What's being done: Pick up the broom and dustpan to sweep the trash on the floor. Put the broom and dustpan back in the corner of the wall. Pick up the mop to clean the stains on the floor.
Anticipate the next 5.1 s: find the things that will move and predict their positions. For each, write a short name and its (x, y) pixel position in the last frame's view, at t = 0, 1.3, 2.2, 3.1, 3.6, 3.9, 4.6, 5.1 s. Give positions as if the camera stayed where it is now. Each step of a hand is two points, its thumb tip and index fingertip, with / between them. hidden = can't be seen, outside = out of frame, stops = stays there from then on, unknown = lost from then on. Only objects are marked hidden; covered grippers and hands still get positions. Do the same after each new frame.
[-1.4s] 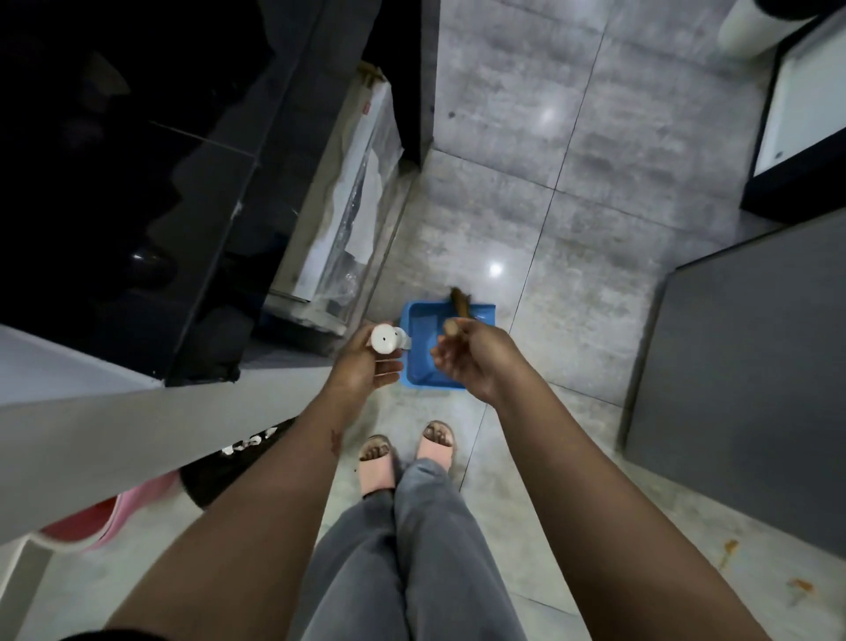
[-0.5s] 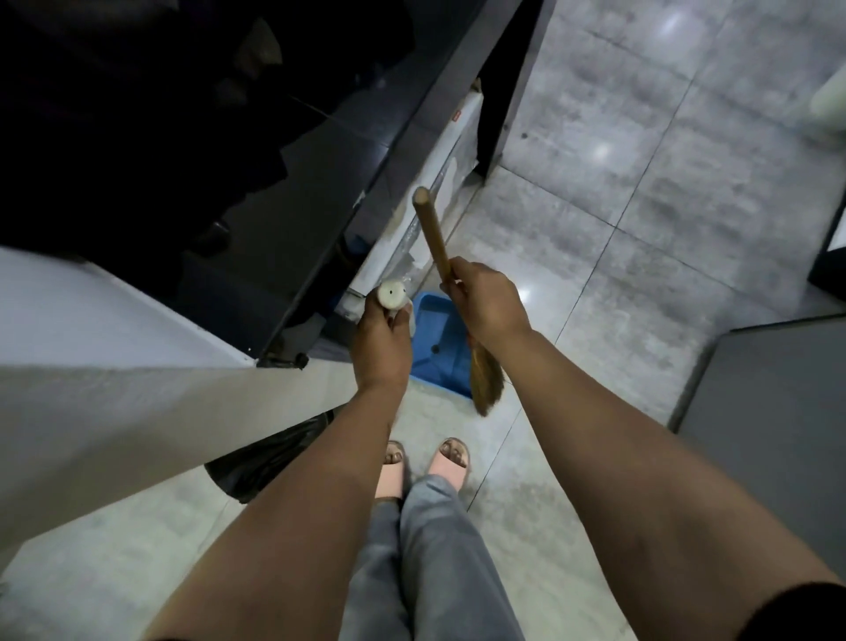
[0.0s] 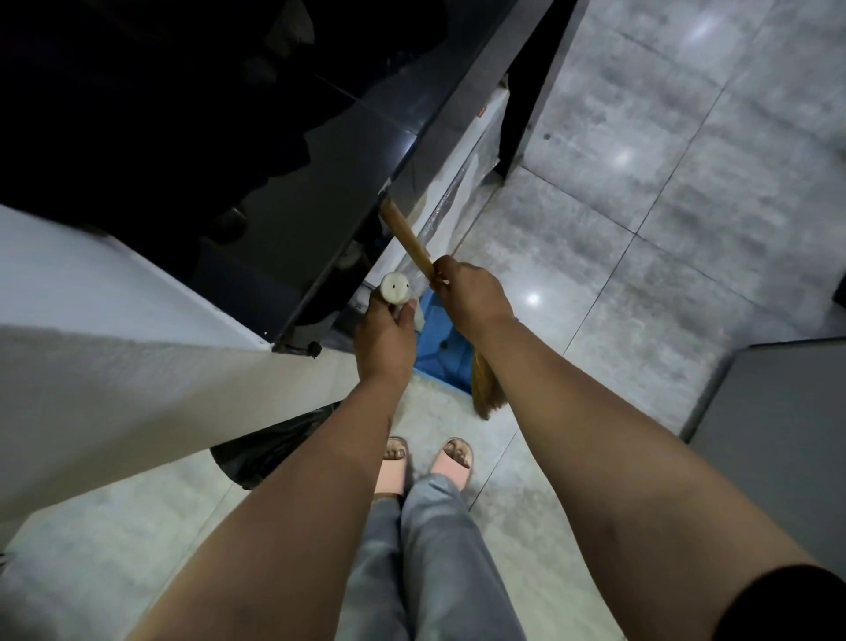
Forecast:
straw broom with wooden handle: (456, 307) (477, 342) stops
pink spin mop: hidden outside outside outside outside outside (174, 499) outside
left hand: (408, 300)/(395, 292) outside outside outside outside unknown
right hand: (438, 281)/(438, 275) outside/(113, 582) outside outside outside outside outside outside

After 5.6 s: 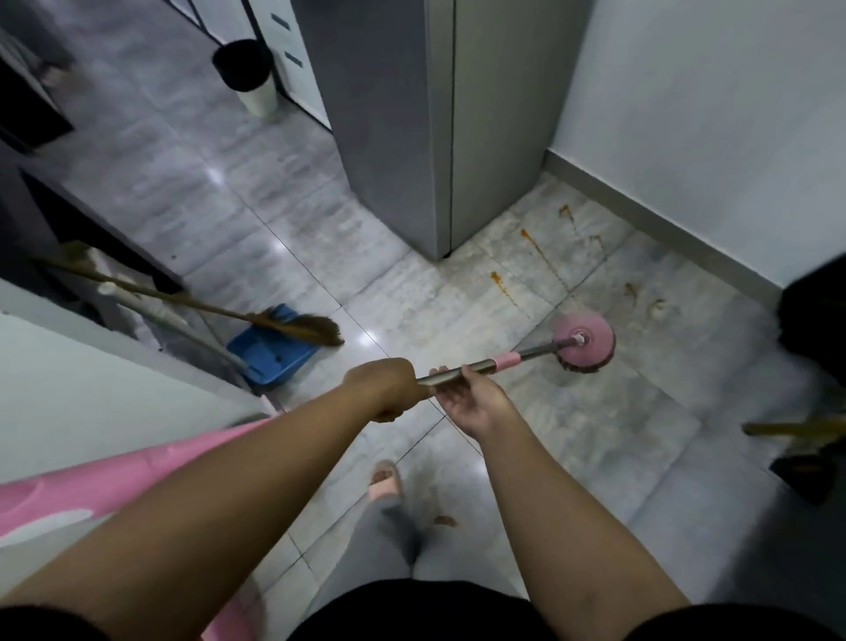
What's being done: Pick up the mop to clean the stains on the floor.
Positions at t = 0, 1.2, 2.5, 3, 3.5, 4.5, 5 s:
pink spin mop: (456, 374) (506, 282) (528, 292) (475, 309) (425, 336) (498, 240) (508, 237)
left hand: (432, 386)/(402, 404) (498, 295)/(496, 311) (514, 304)/(516, 322) (454, 334)/(452, 364) (386, 380)/(376, 406) (483, 253)/(483, 263) (501, 246)/(504, 256)
right hand: (463, 365)/(445, 367) (502, 291)/(492, 300) (537, 290)/(526, 295) unknown

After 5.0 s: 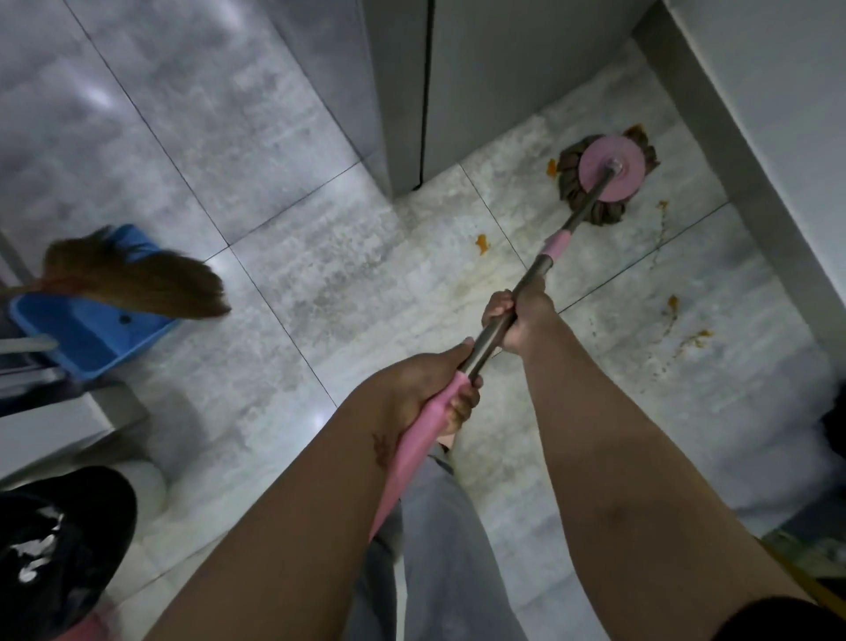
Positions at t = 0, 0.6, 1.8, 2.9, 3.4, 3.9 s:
pink spin mop: (502, 321) (256, 484) (456, 272) (548, 301) (333, 453) (519, 415)
left hand: (480, 343)/(476, 389) (171, 558)/(152, 610) (425, 293)/(404, 339) (520, 323)/(500, 368) (253, 502)/(222, 543) (489, 454)/(465, 506)
right hand: (534, 267)/(508, 297) (301, 423)/(265, 457) (474, 237)/(449, 250) (582, 263)/(541, 275) unknown

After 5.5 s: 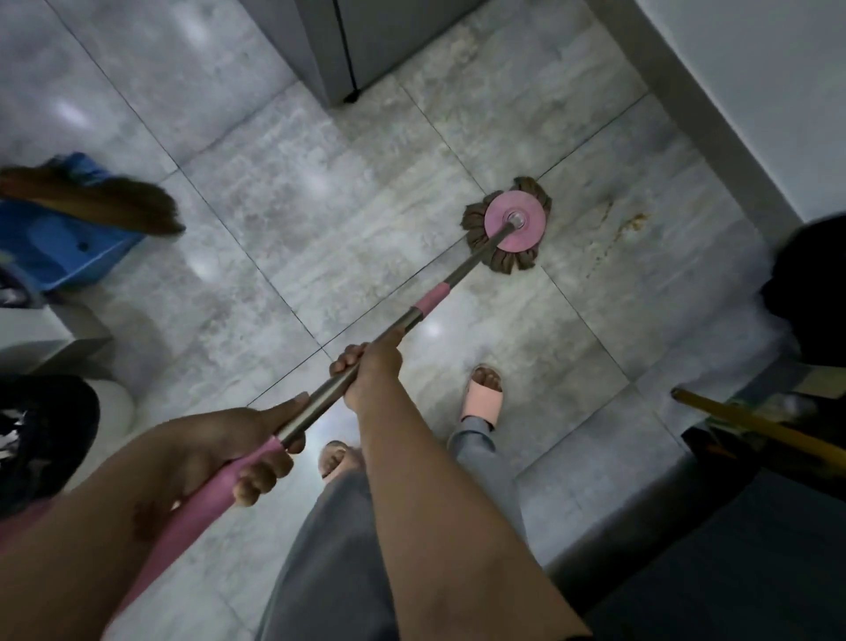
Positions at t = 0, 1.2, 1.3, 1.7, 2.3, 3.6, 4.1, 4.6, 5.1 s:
pink spin mop: (370, 355) (420, 430) (371, 466) (373, 478) (629, 360) (590, 377) (587, 366) (526, 379) (504, 394)
left hand: (316, 404)/(286, 453) (380, 475)/(351, 532) (316, 521)/(277, 587) (321, 530)/(281, 596) (611, 381)/(606, 421) (585, 419)/(592, 461) (583, 374)/(590, 413) (514, 395)/(508, 431) (485, 414)/(475, 454)
right hand: (388, 326)/(359, 342) (443, 383)/(416, 413) (393, 419)/(365, 448) (398, 429)/(368, 456) (649, 325)/(619, 344) (588, 324)/(582, 348) (592, 317)/(582, 338) (540, 335)/(526, 359) (517, 356)/(501, 378)

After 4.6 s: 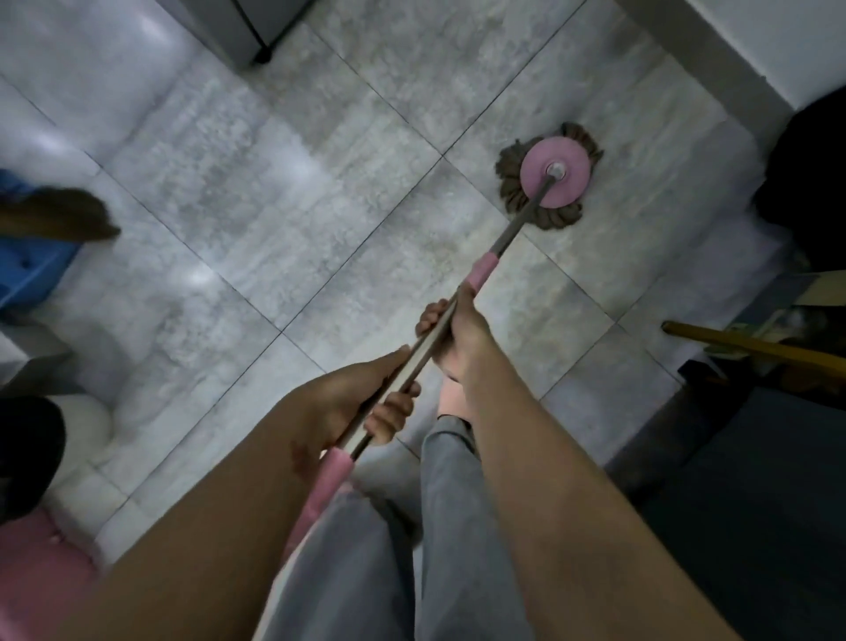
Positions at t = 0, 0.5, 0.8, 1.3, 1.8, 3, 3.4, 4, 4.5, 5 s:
pink spin mop: (439, 330) (413, 351) (548, 292) (402, 361) (490, 336) (322, 485) (465, 398) (293, 524) (471, 387) (505, 301)
left hand: (418, 350)/(412, 391) (385, 376)/(372, 421) (541, 292)/(546, 331) (369, 390)/(354, 437) (483, 348)/(474, 387) (307, 537)/(274, 569) (467, 438)/(444, 455) (262, 563)/(220, 634) (455, 396)/(427, 447) (490, 307)/(475, 350)
right hand: (459, 280)/(442, 309) (435, 307)/(415, 333) (566, 236)/(555, 256) (408, 320)/(404, 335) (495, 283)/(494, 300) (336, 429)/(340, 437) (467, 343)/(475, 350) (326, 438)/(317, 482) (514, 325)/(480, 357) (551, 241)/(511, 267)

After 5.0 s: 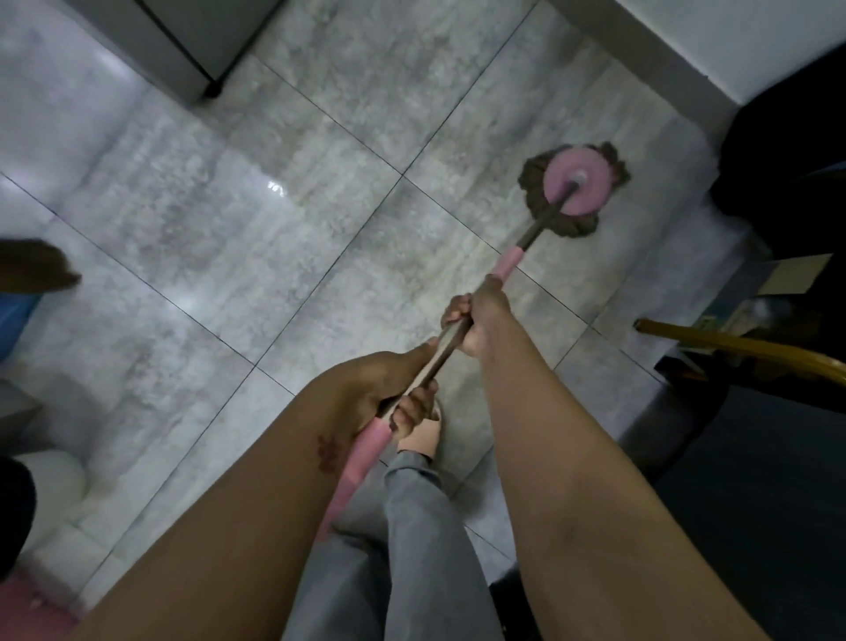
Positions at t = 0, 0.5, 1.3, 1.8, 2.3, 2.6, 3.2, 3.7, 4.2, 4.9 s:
pink spin mop: (459, 330) (485, 296) (253, 388) (23, 414) (229, 216) (228, 147) outside (115, 135) (60, 135) (275, 27)
left hand: (442, 340)/(428, 388) (473, 300)/(455, 346) (215, 401)/(182, 463) outside (195, 218)/(165, 260) (196, 159)/(165, 194) outside (74, 128)/(54, 177) outside (246, 10)/(222, 44)
right hand: (502, 263)/(465, 292) (522, 228)/(491, 257) (308, 305)/(283, 337) (109, 333)/(69, 373) (282, 161)/(263, 190) (279, 83)/(250, 132) (42, 231)/(7, 263) (159, 82)/(134, 111) (117, 111)/(88, 124) outside/(293, 8)

